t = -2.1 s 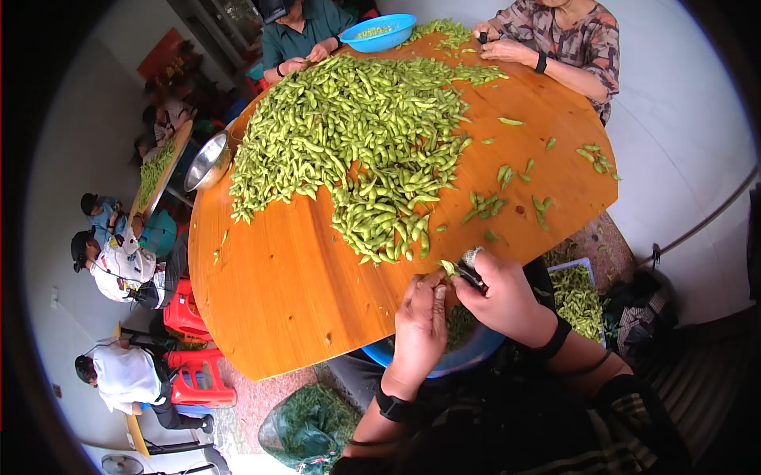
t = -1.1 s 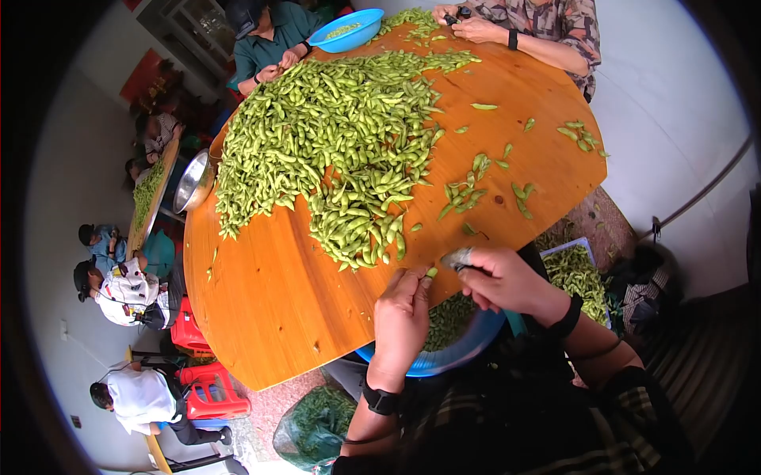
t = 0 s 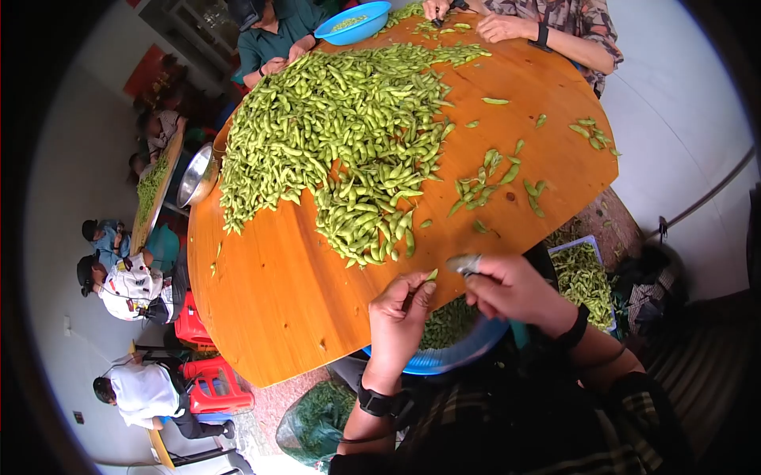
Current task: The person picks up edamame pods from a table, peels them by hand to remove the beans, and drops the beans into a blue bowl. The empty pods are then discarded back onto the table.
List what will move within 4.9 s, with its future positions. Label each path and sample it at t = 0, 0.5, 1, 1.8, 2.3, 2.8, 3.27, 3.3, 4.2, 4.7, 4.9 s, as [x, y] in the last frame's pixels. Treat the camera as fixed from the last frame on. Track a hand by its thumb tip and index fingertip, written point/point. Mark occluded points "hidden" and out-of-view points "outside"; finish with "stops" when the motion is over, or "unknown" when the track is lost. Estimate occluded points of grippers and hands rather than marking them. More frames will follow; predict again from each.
small black pod cutter with teal handle: [478, 278] [463, 289] [471, 288] [463, 294] [456, 311] [517, 210] [464, 265] [465, 268] [465, 282] [478, 279] [529, 200]
green edamame pod: [429, 277] [441, 287] [445, 287] [435, 294] [430, 304] [486, 196] hidden hidden hidden hidden hidden
green edamame pod: hidden hidden hidden hidden hidden hidden [436, 259] [437, 261] [440, 284] [452, 274] [502, 194]
left hand: [430, 288]/[430, 276] [436, 298]/[438, 282] [445, 300]/[440, 284] [430, 294]/[428, 284] [427, 310]/[426, 292] [414, 244]/[403, 242] [437, 274]/[432, 249] [438, 278]/[432, 250] [429, 286]/[440, 271] [425, 307]/[427, 295] [423, 304]/[425, 285]
right hand: [470, 280]/[451, 275] [460, 297]/[452, 304] [462, 295]/[458, 300] [455, 303]/[441, 298] [449, 314]/[435, 300] [510, 208]/[497, 205] [459, 270]/[463, 287] [459, 272]/[463, 289] [459, 292]/[452, 294] [468, 279]/[455, 267] [522, 205]/[517, 205]

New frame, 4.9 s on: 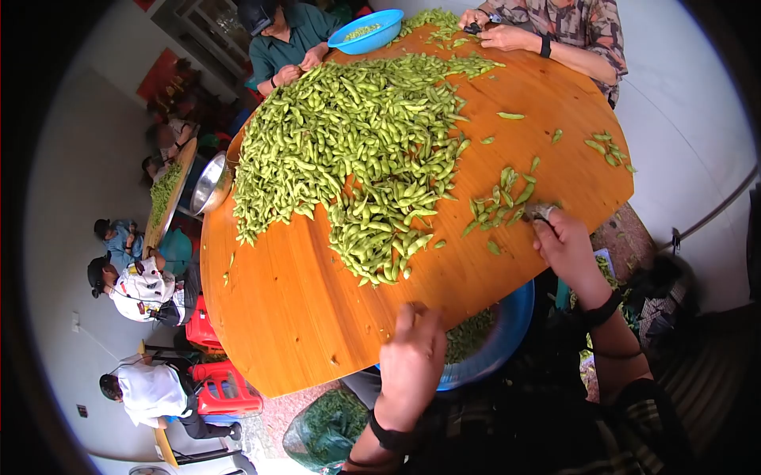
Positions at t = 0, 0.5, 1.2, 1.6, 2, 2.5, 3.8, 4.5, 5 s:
small black pod cutter with teal handle: [543, 222] [493, 267] [472, 305] [474, 307] [471, 298] [472, 302] [524, 227] [470, 283] [464, 300]
green edamame pod: hidden [440, 257] [451, 299] [451, 308] [448, 307] [446, 304] [495, 215] stops
left hand: [434, 327]/[437, 308] [433, 266]/[434, 257] [452, 311]/[450, 289] [454, 317]/[457, 298] [437, 306]/[448, 288] [436, 309]/[445, 298] [407, 239]/[402, 236] [442, 296]/[442, 274] [449, 303]/[445, 285]
right hand: [537, 227]/[532, 226] [488, 272]/[482, 278] [469, 311]/[470, 326] [468, 315]/[469, 325] [469, 310]/[461, 314] [464, 313]/[460, 314] [521, 232]/[512, 232] [466, 289]/[469, 303] [459, 303]/[460, 316]

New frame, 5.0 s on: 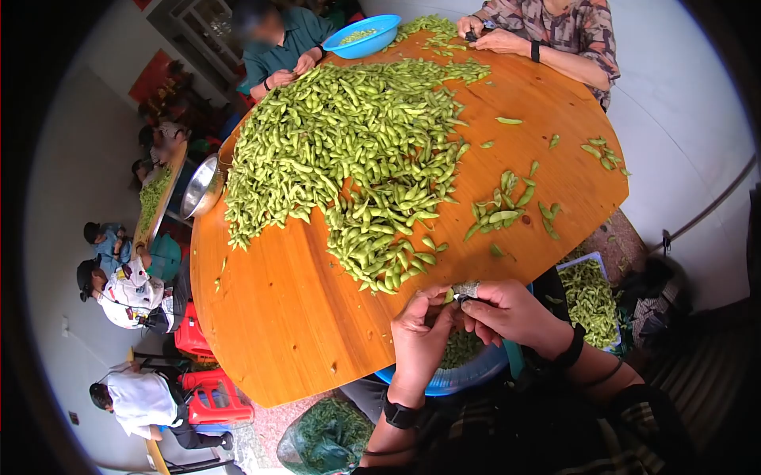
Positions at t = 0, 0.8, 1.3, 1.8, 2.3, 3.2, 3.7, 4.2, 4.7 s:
small black pod cutter with teal handle: [471, 302] [465, 298] [467, 306] [464, 303] [461, 302] [473, 300] [482, 310] [483, 310] [549, 214]
green edamame pod: [448, 296] [444, 302] [442, 304] [437, 302] [428, 303] [448, 293] [458, 304] [461, 311] [523, 203]
left hand: [454, 306]/[449, 288] [438, 309]/[442, 293] [432, 306]/[443, 291] [428, 304]/[441, 284] [421, 305]/[436, 283] [439, 306]/[457, 299] [451, 319]/[452, 313] [459, 326]/[459, 323] [454, 327]/[457, 311]
right hand: [466, 305]/[466, 319] [463, 307]/[459, 315] [458, 313]/[446, 311] [457, 312]/[445, 307] [455, 309]/[444, 309] [454, 309]/[462, 303] [464, 314]/[484, 313] [471, 321]/[487, 320] [545, 218]/[532, 218]

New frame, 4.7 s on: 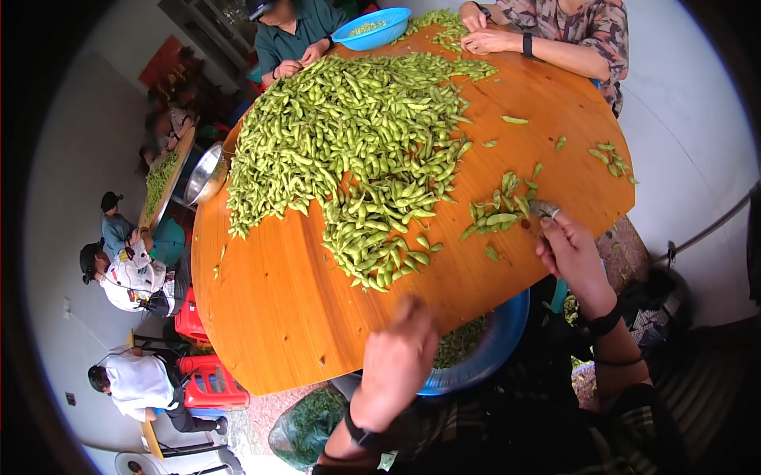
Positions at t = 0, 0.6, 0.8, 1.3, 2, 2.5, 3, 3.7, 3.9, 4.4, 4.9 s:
small black pod cutter with teal handle: [548, 220] [468, 289] [467, 301] [468, 308] [468, 313] [502, 284] [507, 270] [459, 315] stops
green edamame pod: hidden [441, 281] [445, 294] [448, 301] [444, 316] [478, 276] [482, 266] [481, 272] stops
left hand: [441, 331]/[445, 315] [436, 293]/[437, 270] [439, 305]/[442, 277] [444, 312]/[442, 286] [435, 312]/[448, 302] [433, 354]/[447, 334] [404, 279]/[405, 267] [432, 319]/[434, 285] [435, 319]/[436, 286] [441, 320]/[442, 292] [440, 320]/[446, 296]
right hand: [544, 224]/[531, 223] [462, 295]/[466, 311] [459, 304]/[464, 321] [461, 312]/[467, 328] [463, 323]/[452, 326] [496, 288]/[485, 273] [499, 274]/[492, 267] [452, 320]/[459, 335] [453, 321]/[458, 333] [455, 323]/[453, 331] [455, 318]/[452, 322]

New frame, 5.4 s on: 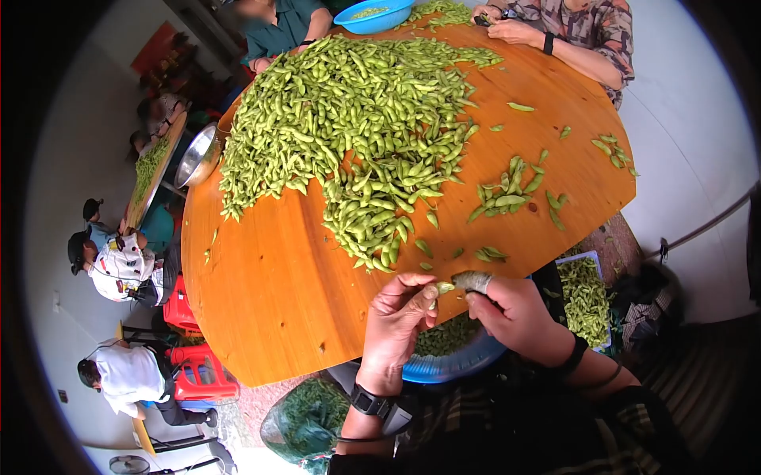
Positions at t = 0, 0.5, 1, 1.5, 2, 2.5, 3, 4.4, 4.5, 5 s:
small black pod cutter with teal handle: [478, 294] [471, 303] [465, 301] [476, 291] [482, 287] [477, 297] [477, 306] [472, 308] [470, 307] [543, 205]
green edamame pod: [442, 287] [441, 299] [448, 298] [451, 294] [458, 283] [451, 289] [450, 306] [446, 307] [446, 301] [511, 197]
left hand: [429, 290]/[431, 279] [435, 289]/[437, 278] [447, 289]/[451, 270] [442, 299]/[452, 281] [436, 299]/[446, 280] [448, 301]/[455, 293] [451, 311]/[451, 301] [440, 307]/[439, 286] [440, 303]/[440, 282] [439, 323]/[446, 315]
right hand: [470, 300]/[469, 297] [464, 311]/[468, 311] [459, 306]/[465, 308] [468, 299]/[464, 301] [475, 293]/[471, 293] [461, 303]/[474, 298] [464, 313]/[477, 307] [455, 318]/[469, 313] [454, 320]/[466, 313] [536, 206]/[526, 204]

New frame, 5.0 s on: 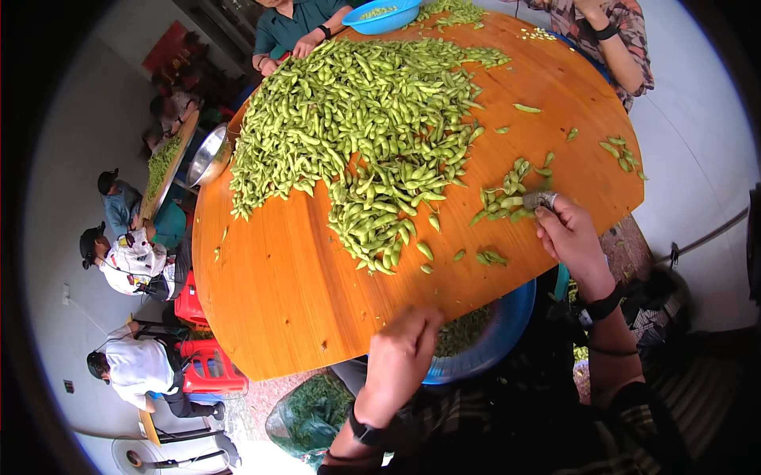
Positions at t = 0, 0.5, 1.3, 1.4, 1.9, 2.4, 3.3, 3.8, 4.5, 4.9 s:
small black pod cutter with teal handle: [546, 210] [542, 218] [470, 282] [476, 278] [463, 268] [462, 269] [475, 276] [534, 223] [467, 281] [466, 285]
green edamame pod: hidden [433, 258] [438, 260] [427, 255] [436, 256] [440, 263] [450, 278] [512, 224] [523, 236] [523, 236]
left hand: [436, 327]/[443, 318] [428, 268]/[431, 254] [442, 266]/[440, 245] [433, 263]/[432, 240] [445, 267]/[441, 239] [444, 273]/[442, 245] [440, 281]/[442, 272] [409, 265]/[397, 256] [437, 282]/[440, 264] [444, 290]/[441, 266]
right hand: [538, 211]/[528, 209] [536, 219]/[518, 212] [464, 287]/[460, 281] [468, 286]/[464, 280] [455, 274]/[457, 277] [455, 277]/[451, 273] [469, 284]/[460, 277] [528, 226]/[530, 229] [459, 287]/[456, 297] [459, 291]/[457, 301]

